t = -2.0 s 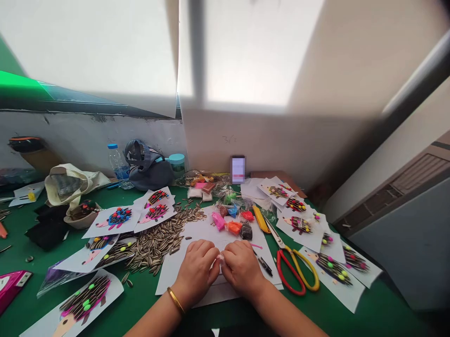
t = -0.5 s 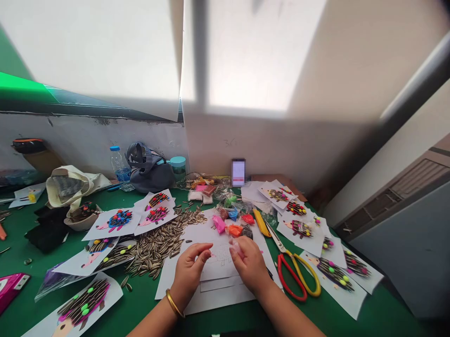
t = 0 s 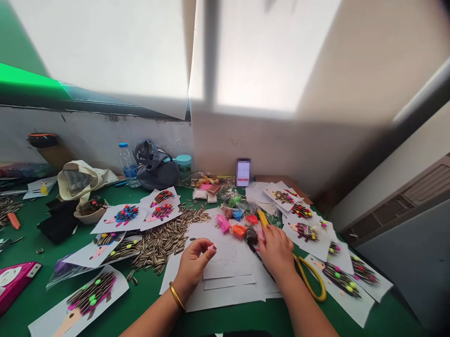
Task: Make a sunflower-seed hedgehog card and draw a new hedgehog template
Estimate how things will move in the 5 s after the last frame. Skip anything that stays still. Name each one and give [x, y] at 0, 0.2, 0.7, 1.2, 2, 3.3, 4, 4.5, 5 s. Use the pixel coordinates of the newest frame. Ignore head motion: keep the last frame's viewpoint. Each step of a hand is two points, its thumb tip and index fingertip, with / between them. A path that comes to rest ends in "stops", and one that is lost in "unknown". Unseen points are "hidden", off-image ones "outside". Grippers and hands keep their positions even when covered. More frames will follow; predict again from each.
small piece of light pink clay: [213, 247] [212, 248] [219, 259] [218, 261] [220, 264] hidden [222, 261] [214, 251] [219, 259]
left hand: [216, 248]/[213, 246] [215, 251]/[211, 251] [219, 254]/[222, 257] [220, 260]/[217, 268] [222, 263]/[223, 272] [219, 254]/[219, 261] [222, 259]/[223, 267] [216, 250]/[221, 251] [222, 258]/[221, 262]
right hand: [263, 236]/[261, 228] [257, 239]/[253, 223] [220, 265]/[217, 260] [223, 268]/[217, 259] [225, 267]/[219, 263] [220, 273]/[216, 250] [227, 265]/[221, 262] [224, 271]/[214, 253] [226, 267]/[217, 252]

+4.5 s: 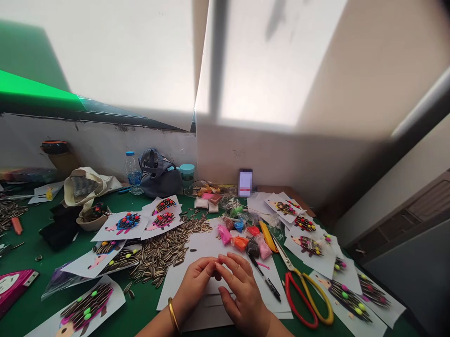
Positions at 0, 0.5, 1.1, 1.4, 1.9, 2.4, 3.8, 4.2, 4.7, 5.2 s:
small piece of light pink clay: [216, 263] [221, 272] [223, 276] [223, 277] [223, 276] [225, 277] [228, 274] stops
left hand: [218, 262]/[223, 264] [224, 271]/[223, 276] [225, 273]/[224, 284] [224, 277]/[223, 290] [226, 277]/[230, 282] [227, 278]/[227, 284] [231, 281]/[232, 276] [226, 276]/[226, 278] [226, 278]/[226, 267] [223, 277]/[227, 270]
right hand: [226, 286]/[216, 265] [228, 282]/[219, 265] [228, 283]/[220, 273] [226, 284]/[220, 278] [227, 281]/[223, 276] [227, 280]/[224, 278] [233, 275]/[229, 274] [234, 277]/[227, 269] [230, 276]/[226, 277] [229, 276]/[225, 275]

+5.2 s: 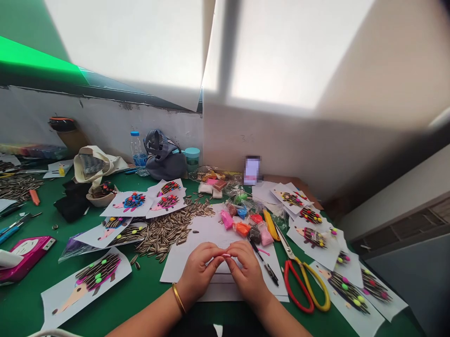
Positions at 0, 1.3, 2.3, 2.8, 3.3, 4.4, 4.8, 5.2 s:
left hand: [223, 259]/[227, 253] [223, 255]/[224, 257] [223, 256]/[222, 250] [209, 265]/[215, 258] [209, 264]/[215, 257] [212, 263]/[223, 253] stops
right hand: [228, 258]/[224, 257] [227, 259]/[224, 256] [231, 255]/[227, 250] [231, 251]/[228, 249] [222, 247]/[219, 247] [234, 261]/[220, 246] stops

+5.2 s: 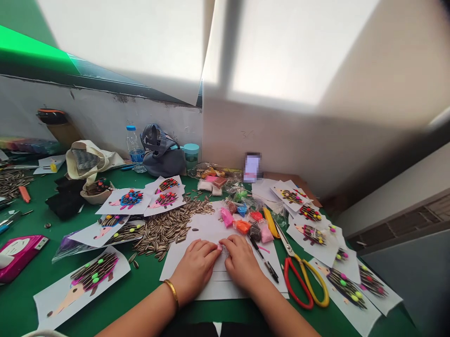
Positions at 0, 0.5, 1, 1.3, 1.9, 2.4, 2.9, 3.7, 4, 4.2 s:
right hand: [232, 257]/[220, 243] [232, 257]/[218, 245] [232, 259]/[217, 245] [234, 255]/[222, 242] [233, 257]/[219, 244] [233, 256]/[220, 244] [241, 252]/[230, 237] [235, 262]/[222, 250] stops

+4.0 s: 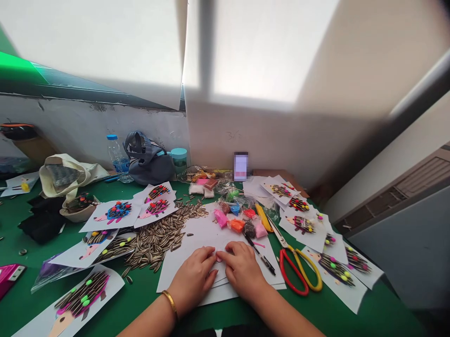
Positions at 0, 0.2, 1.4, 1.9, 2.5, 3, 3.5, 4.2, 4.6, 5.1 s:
left hand: [213, 270]/[219, 259] [212, 270]/[219, 258] [218, 275]/[222, 255] [218, 274]/[223, 256] [218, 275]/[224, 256] [218, 272]/[219, 253] [218, 272]/[220, 254] [217, 271]/[220, 254] [216, 270]/[220, 250] [215, 271]/[219, 249]

